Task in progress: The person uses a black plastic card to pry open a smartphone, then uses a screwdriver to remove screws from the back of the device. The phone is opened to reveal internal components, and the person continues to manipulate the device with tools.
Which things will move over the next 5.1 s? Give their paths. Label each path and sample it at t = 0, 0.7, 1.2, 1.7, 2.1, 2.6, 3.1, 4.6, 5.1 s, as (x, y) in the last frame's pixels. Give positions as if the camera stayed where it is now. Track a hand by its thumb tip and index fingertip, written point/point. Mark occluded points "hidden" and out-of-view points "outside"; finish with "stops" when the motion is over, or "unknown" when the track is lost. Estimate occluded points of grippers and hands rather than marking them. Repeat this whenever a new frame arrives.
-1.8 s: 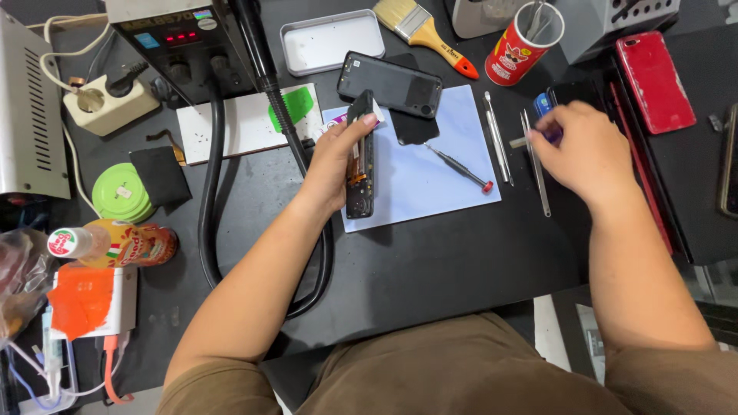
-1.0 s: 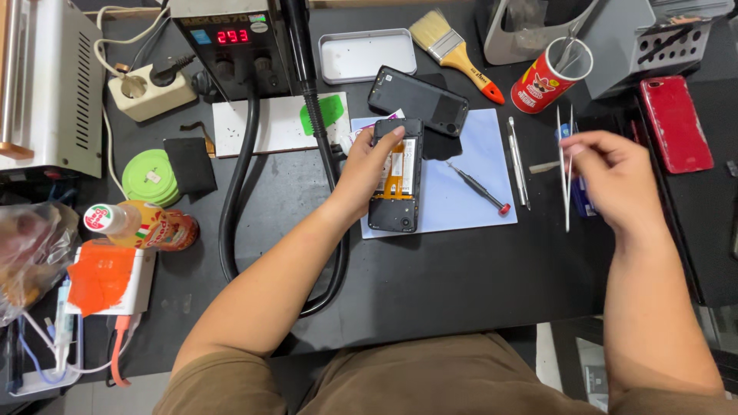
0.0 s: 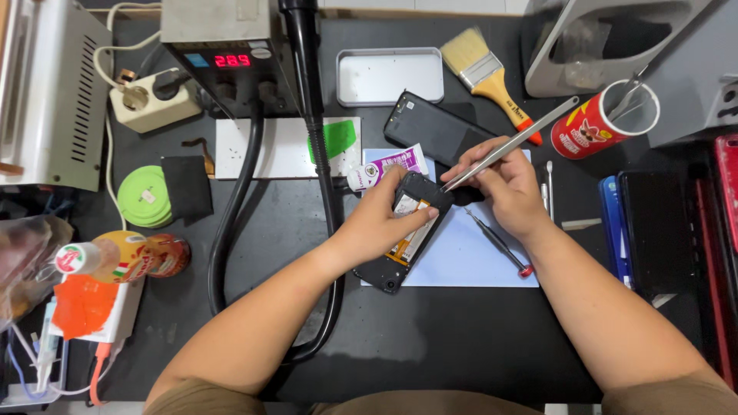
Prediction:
opened smartphone with exposed battery: (402, 233) (399, 243) (399, 244) (400, 244) (401, 243) (402, 245) (403, 243) (398, 239) (412, 251)
long metal tweezers: (511, 144) (510, 158) (512, 161) (498, 154) (515, 164) (509, 167) (498, 158) (579, 202) (581, 240)
small black phone speaker cover: (429, 190) (428, 204) (427, 205) (430, 205) (430, 205) (430, 206) (433, 206) (433, 207) (454, 216)
left hand: (433, 216)/(416, 189) (427, 213)/(417, 195) (427, 214)/(418, 196) (431, 217)/(422, 201) (428, 214)/(419, 197) (430, 217)/(419, 199) (430, 215)/(421, 187) (423, 205)/(415, 185) (445, 213)/(436, 183)
right hand: (477, 169)/(478, 156) (471, 183)/(476, 172) (469, 187)/(473, 178) (471, 183)/(469, 172) (472, 187)/(475, 178) (469, 192)/(468, 185) (477, 179)/(472, 171) (579, 225)/(585, 215) (582, 258)/(587, 244)

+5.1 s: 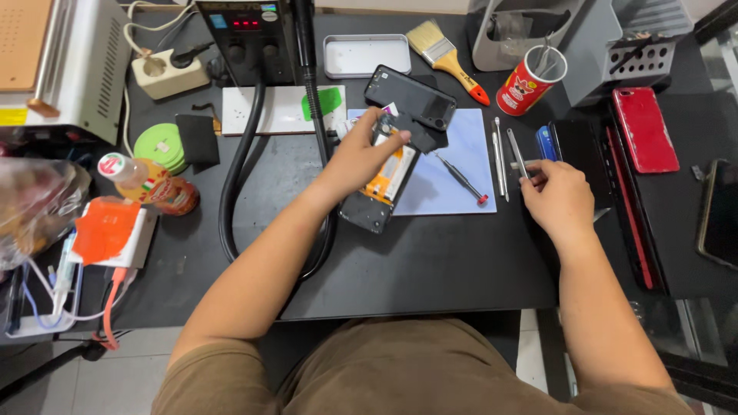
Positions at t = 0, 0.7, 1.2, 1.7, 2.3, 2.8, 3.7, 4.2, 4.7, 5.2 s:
opened smartphone with exposed battery: (383, 179) (377, 193) (375, 190) (380, 180) (383, 188) (375, 131) (364, 140) (367, 135) (362, 133) (357, 133)
small black phone speaker cover: (413, 131) (407, 154) (465, 113) (455, 127) stops
left hand: (406, 136)/(398, 119) (399, 158)/(389, 145) (383, 158)/(380, 142) (374, 146)/(383, 139) (375, 148)/(386, 149) (361, 145)/(364, 114) (365, 135)/(363, 107) (369, 143)/(365, 106) (363, 140)/(356, 101) (369, 141)/(351, 102)
right hand: (523, 180)/(526, 169) (412, 168)/(408, 149) (465, 127)/(473, 117) (454, 142)/(462, 137) (420, 154)/(407, 155) (407, 164)/(412, 147) (404, 166)/(417, 166) (400, 161)/(415, 163) (400, 158)/(414, 162) (393, 169)/(398, 166)

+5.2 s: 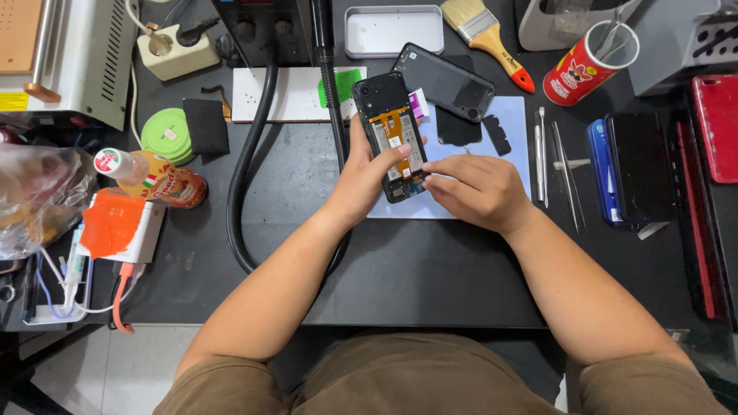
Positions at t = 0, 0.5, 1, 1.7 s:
opened smartphone with exposed battery: (391, 137) (400, 148) (394, 147) (400, 153)
left hand: (404, 148)/(386, 102) (404, 143)/(397, 115) (398, 140)/(390, 113) (406, 135)/(403, 124)
right hand: (428, 181)/(434, 179) (429, 195)/(425, 190) (431, 200)/(424, 191) (431, 211)/(424, 200)

